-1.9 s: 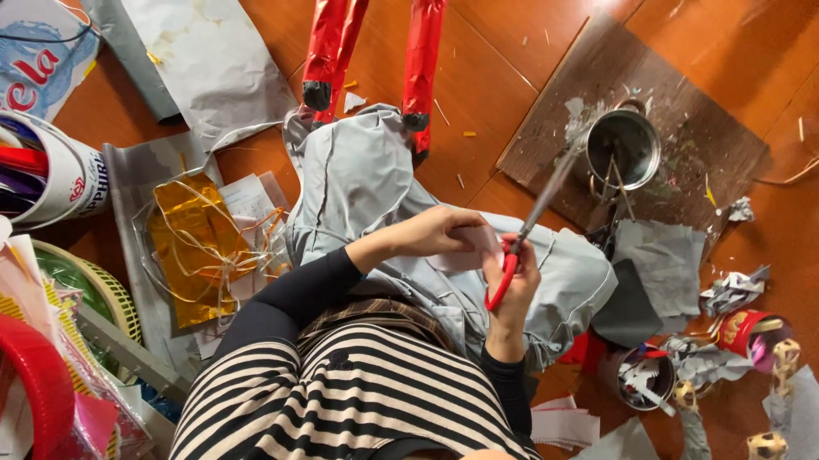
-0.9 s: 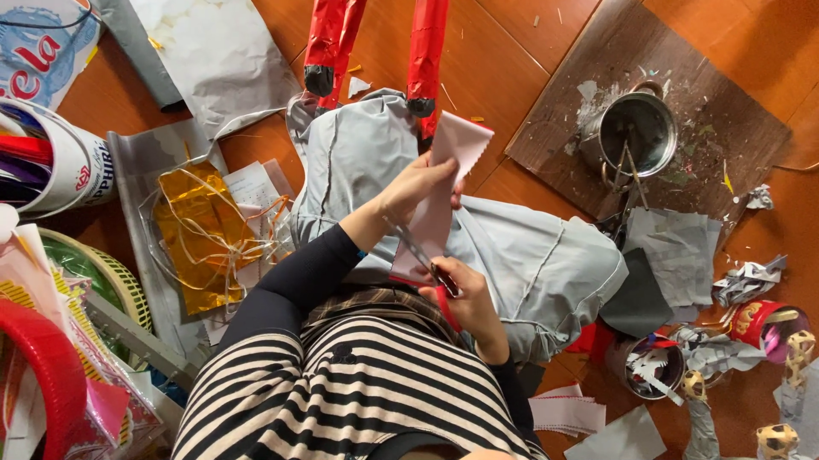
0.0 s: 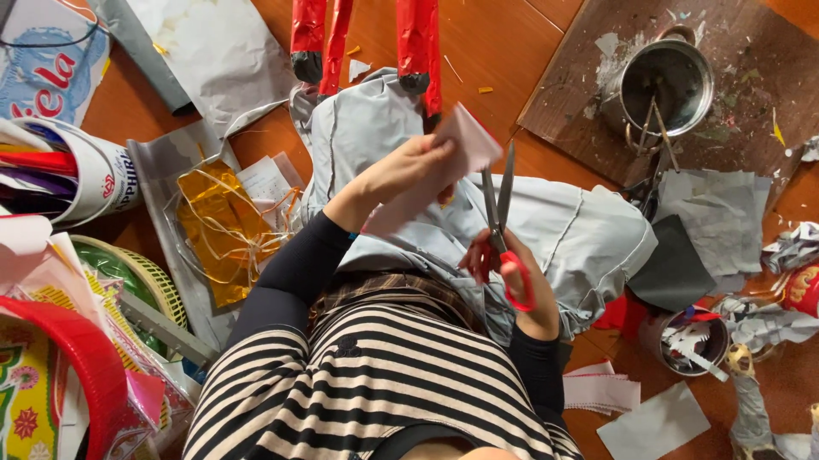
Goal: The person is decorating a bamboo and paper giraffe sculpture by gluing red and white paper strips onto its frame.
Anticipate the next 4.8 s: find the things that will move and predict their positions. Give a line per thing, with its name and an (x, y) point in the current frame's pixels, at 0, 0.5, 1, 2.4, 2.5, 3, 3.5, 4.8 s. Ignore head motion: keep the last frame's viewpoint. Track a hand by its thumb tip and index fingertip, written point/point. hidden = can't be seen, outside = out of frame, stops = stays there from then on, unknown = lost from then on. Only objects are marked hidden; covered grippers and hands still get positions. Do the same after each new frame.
red-handled scissors: (500, 240) (531, 196) (590, 121) (616, 149) stops
stack of red and white paper strips: (433, 172) (431, 184) (429, 193) (561, 130) (564, 133) (552, 126) (535, 100) (535, 100)
wooden glue stick: (646, 123) (646, 123) (646, 123) (687, 163) (680, 163) (669, 137) (557, 96) (556, 147)
left hand: (450, 143)/(459, 169) (458, 179)/(453, 191) (467, 155)/(476, 177) (487, 142)/(486, 137) (490, 142)/(489, 138) (482, 138)/(479, 139) (483, 139)/(481, 134) (484, 152)/(491, 156)
right hand: (516, 270)/(474, 243) (540, 198)/(516, 208) (589, 114)/(608, 116) (630, 190)/(637, 182) (624, 190)/(623, 182) (622, 185)/(614, 176) (543, 135)/(542, 132) (547, 202)/(552, 177)

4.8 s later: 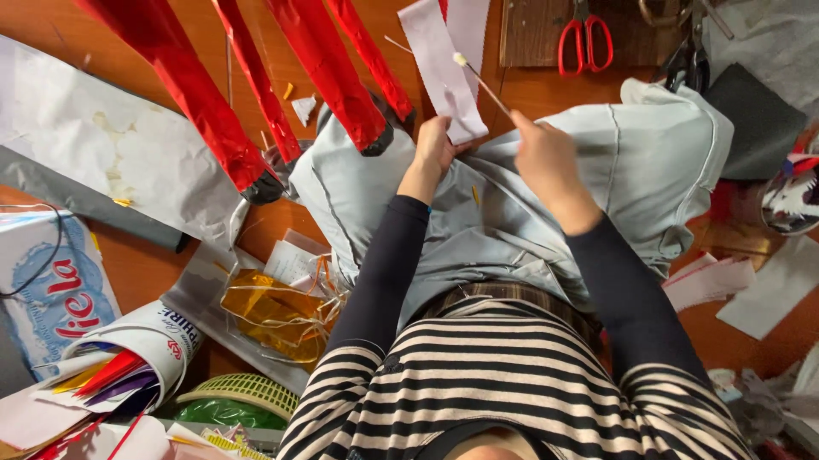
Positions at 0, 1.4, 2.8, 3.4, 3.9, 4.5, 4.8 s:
red and white paper strip: (442, 70) (441, 85) (319, 195) (447, 25) outside outside outside
wooden glue stick: (486, 89) outside outside stops
left hand: (449, 115)/(460, 112) (453, 122)/(467, 114) (277, 164)/(265, 147) (451, 150)/(398, 89) (306, 94)/(300, 66) (237, 5)/outside outside
right hand: (525, 137)/(514, 110) (635, 2)/outside (402, 152)/(384, 115) (462, 65)/(463, 51) (453, 16)/outside outside/(344, 21) outside

